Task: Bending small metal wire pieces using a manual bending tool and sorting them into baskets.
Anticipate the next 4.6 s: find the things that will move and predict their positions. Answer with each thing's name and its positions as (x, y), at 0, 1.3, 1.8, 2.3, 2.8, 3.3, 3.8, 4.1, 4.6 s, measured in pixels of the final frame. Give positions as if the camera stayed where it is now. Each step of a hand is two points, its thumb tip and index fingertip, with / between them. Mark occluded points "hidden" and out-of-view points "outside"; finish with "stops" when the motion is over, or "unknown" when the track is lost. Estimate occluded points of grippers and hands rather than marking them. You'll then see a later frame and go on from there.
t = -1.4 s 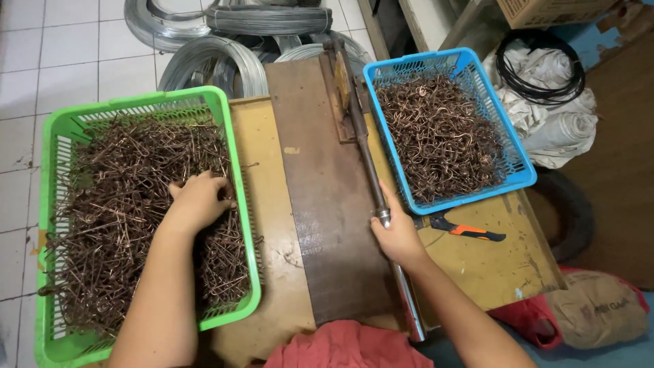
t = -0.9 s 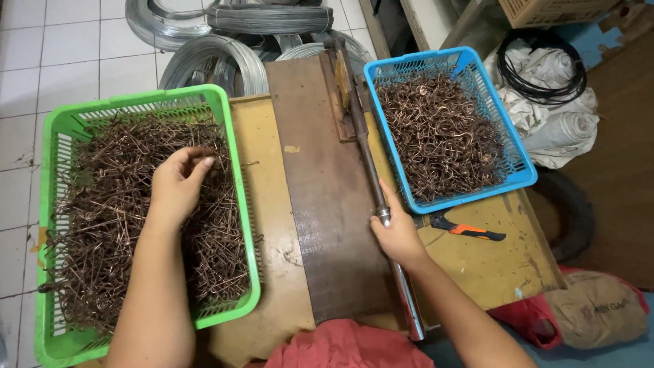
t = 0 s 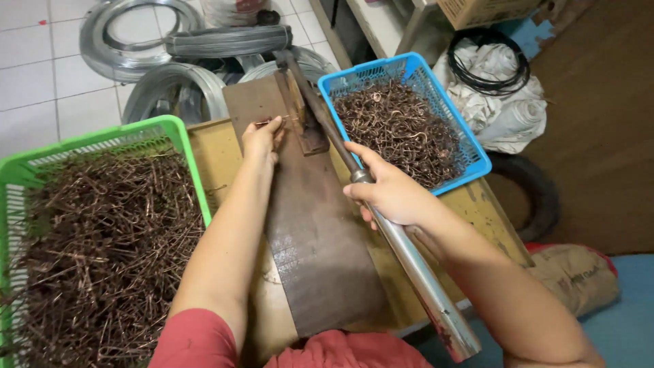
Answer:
long metal lever handle of bending tool: (361, 179) (363, 185) (364, 193) (361, 206) (358, 209) (356, 216) stops
small copper wire piece: (276, 121) (292, 114) (302, 116) (311, 111) hidden hidden hidden hidden hidden
left hand: (281, 115)/(271, 117) (284, 113)/(280, 115) (299, 114)/(295, 117) (302, 113)/(298, 115) (346, 116)/(339, 92) (366, 154)/(373, 122) (362, 150)/(369, 117) (365, 151)/(371, 118) (362, 143)/(361, 120)
right hand: (348, 193)/(344, 146) (354, 199)/(348, 151) (354, 206)/(349, 156) (348, 215)/(351, 175) (347, 213)/(349, 175) (344, 218)/(360, 166) (343, 216)/(358, 165) (346, 218)/(361, 168) (348, 215)/(363, 169)

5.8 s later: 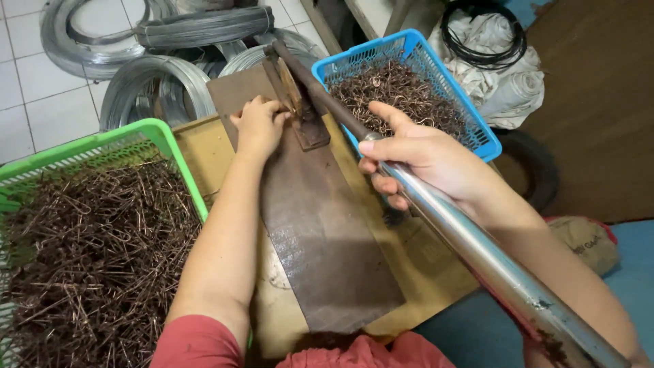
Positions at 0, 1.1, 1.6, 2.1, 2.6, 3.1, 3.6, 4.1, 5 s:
long metal lever handle of bending tool: (372, 143) (363, 217) stops
small copper wire piece: (291, 114) (314, 140) hidden hidden hidden hidden hidden hidden hidden
left hand: (287, 113)/(288, 113) (317, 133)/(311, 137) (423, 106)/(423, 87) (226, 189)/(215, 155) (194, 222)/(186, 215) (171, 221)/(156, 210) (180, 237)/(185, 237) (192, 226)/(189, 227) (169, 203)/(157, 189)
right hand: (365, 150)/(370, 103) (341, 225)/(350, 194) (346, 222)/(350, 196) (344, 224)/(349, 200) (349, 219)/(354, 197) (348, 218)/(350, 199) (350, 219)/(351, 201) (349, 219)/(350, 200) (354, 227)/(360, 194)

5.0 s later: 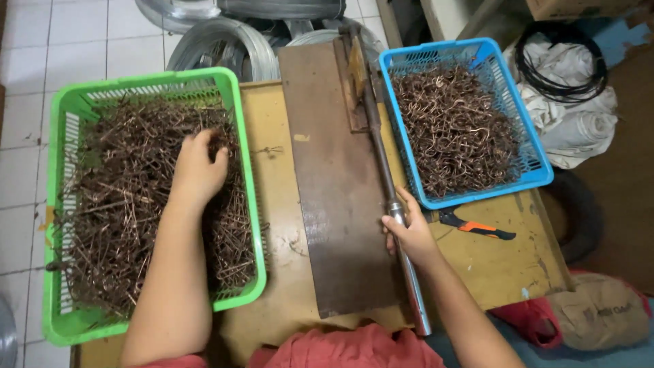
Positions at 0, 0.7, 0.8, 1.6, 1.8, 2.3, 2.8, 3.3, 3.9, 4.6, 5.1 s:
long metal lever handle of bending tool: (395, 209) (401, 209) (401, 209) (432, 172) (430, 177) (429, 173) (430, 173) (429, 180) (403, 206) (398, 211) (396, 215)
small copper wire piece: (268, 151) hidden hidden (344, 99) (347, 94) (353, 94) (353, 92) (364, 96) (372, 91) (367, 97) hidden
left hand: (225, 148)/(217, 134) (285, 151)/(283, 154) (288, 150)/(286, 154) (336, 105)/(336, 103) (337, 99)/(338, 96) (349, 94)/(345, 99) (345, 89)/(341, 87) (355, 97)/(348, 105) (355, 96)/(352, 100) (421, 160)/(433, 135) (419, 161)/(432, 130)
right hand: (385, 218)/(398, 188) (391, 218)/(402, 192) (392, 217)/(400, 192) (424, 192)/(440, 139) (420, 198)/(436, 145) (417, 190)/(428, 141) (419, 192)/(430, 140) (416, 198)/(429, 145) (394, 203)/(409, 180) (383, 209)/(424, 161) (388, 211)/(417, 164)

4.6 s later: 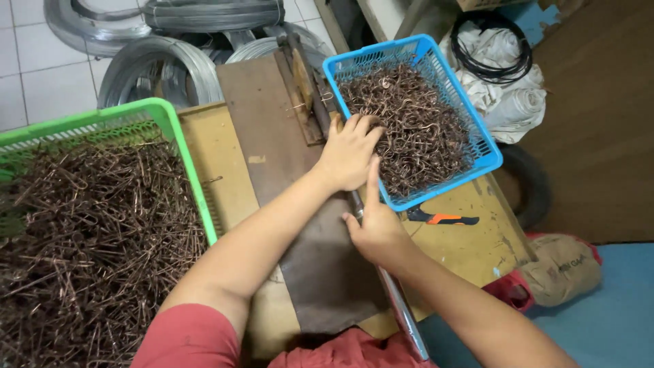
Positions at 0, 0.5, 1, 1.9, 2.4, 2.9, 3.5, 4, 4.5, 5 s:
long metal lever handle of bending tool: (361, 214) (360, 217) (359, 215) (368, 213) (376, 161) (358, 216) stops
small copper wire piece: (311, 102) hidden hidden (303, 108) (319, 152) (321, 124) hidden hidden hidden hidden
left hand: (375, 158)/(383, 131) (374, 158)/(381, 126) (377, 160)/(384, 124) (295, 106)/(292, 108) (310, 150)/(311, 157) (315, 116)/(316, 123) (320, 144)/(314, 131) (175, 222)/(161, 204) (158, 219)/(161, 214) (164, 192)/(139, 172)
right hand: (345, 215)/(377, 160) (351, 215)/(371, 164) (352, 213)/(368, 165) (350, 215)/(370, 172) (355, 156)/(377, 113) (340, 218)/(353, 184) (341, 217)/(351, 185) (347, 216)/(355, 188) stops

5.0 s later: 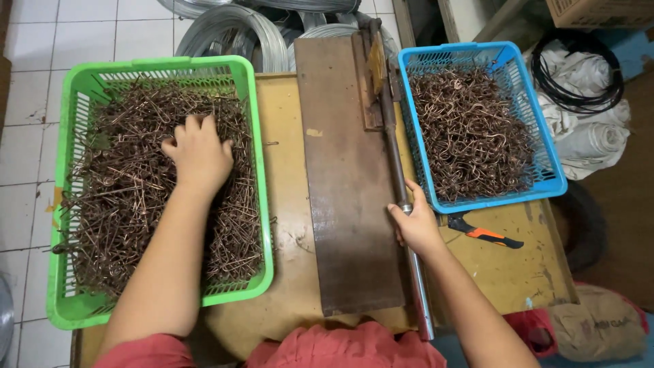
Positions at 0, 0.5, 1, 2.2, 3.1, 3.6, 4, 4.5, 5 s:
long metal lever handle of bending tool: (406, 209) (405, 209) (406, 208) (433, 179) (435, 188) (432, 193) (429, 193) (412, 204) (412, 205)
small copper wire piece: hidden hidden hidden (340, 99) (375, 96) (374, 93) (376, 87) (382, 85) (383, 85)
left hand: (229, 145)/(212, 122) (222, 145)/(212, 137) (219, 112)/(216, 107) (343, 94)/(332, 89) (367, 96)/(365, 92) (367, 92)/(365, 90) (367, 87)/(367, 85) (367, 86)/(368, 84) (437, 150)/(461, 118)
right hand: (390, 207)/(403, 184) (390, 208)/(401, 185) (391, 206)/(402, 184) (417, 185)/(434, 140) (418, 195)/(434, 149) (416, 200)/(430, 154) (415, 200)/(431, 158) (395, 205)/(415, 165) (396, 204)/(453, 161)

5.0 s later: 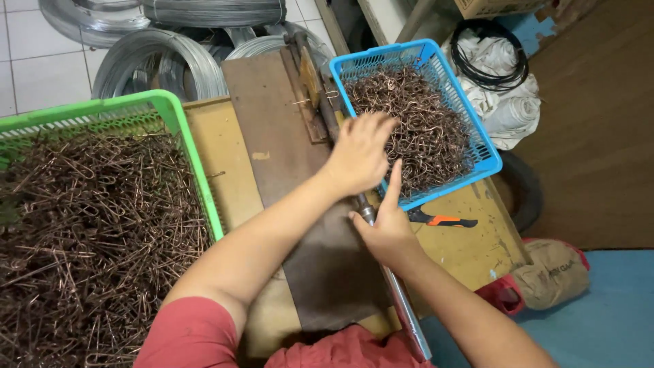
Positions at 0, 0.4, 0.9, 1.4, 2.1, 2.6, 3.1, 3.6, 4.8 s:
long metal lever handle of bending tool: (367, 213) (366, 212) (367, 216) (366, 216) (364, 216) (377, 206) (393, 178) (390, 193) (364, 218)
small copper wire piece: (315, 98) hidden hidden hidden (305, 99) (310, 104) (314, 112) (312, 110) (372, 122)
left hand: (380, 154)/(395, 120) (386, 168)/(392, 132) (387, 165)/(391, 132) (377, 144)/(363, 121) (296, 106)/(295, 101) (301, 103)/(297, 102) (303, 121)/(300, 120) (297, 110)/(293, 112) (360, 128)/(355, 142)
right hand: (351, 215)/(396, 162) (354, 217)/(374, 169) (351, 213)/(361, 173) (351, 207)/(359, 157) (345, 223)/(352, 221) (370, 225)/(371, 225) (392, 202)/(389, 206) (390, 214)/(379, 210) (354, 240)/(367, 228)

